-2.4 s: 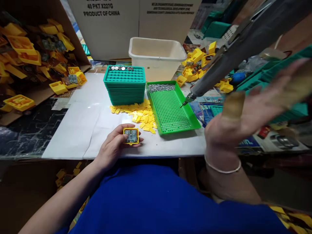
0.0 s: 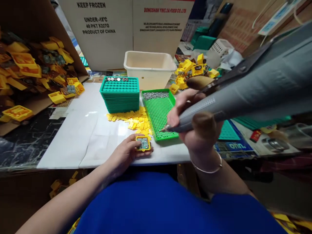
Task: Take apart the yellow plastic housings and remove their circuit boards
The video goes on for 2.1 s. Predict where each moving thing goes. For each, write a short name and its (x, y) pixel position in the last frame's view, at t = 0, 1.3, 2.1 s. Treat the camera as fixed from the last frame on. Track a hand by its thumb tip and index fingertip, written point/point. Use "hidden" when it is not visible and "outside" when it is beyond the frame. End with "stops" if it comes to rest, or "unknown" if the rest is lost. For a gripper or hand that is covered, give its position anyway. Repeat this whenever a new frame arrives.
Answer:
yellow plastic housing with circuit board: (143, 144) (120, 140) (119, 147)
grey electric screwdriver: (244, 94) (230, 59) (230, 59)
left hand: (144, 142)/(144, 137) (120, 137)/(122, 131) (119, 153)/(120, 138)
right hand: (197, 110)/(172, 95) (120, 81)/(119, 82) (120, 78)/(116, 82)

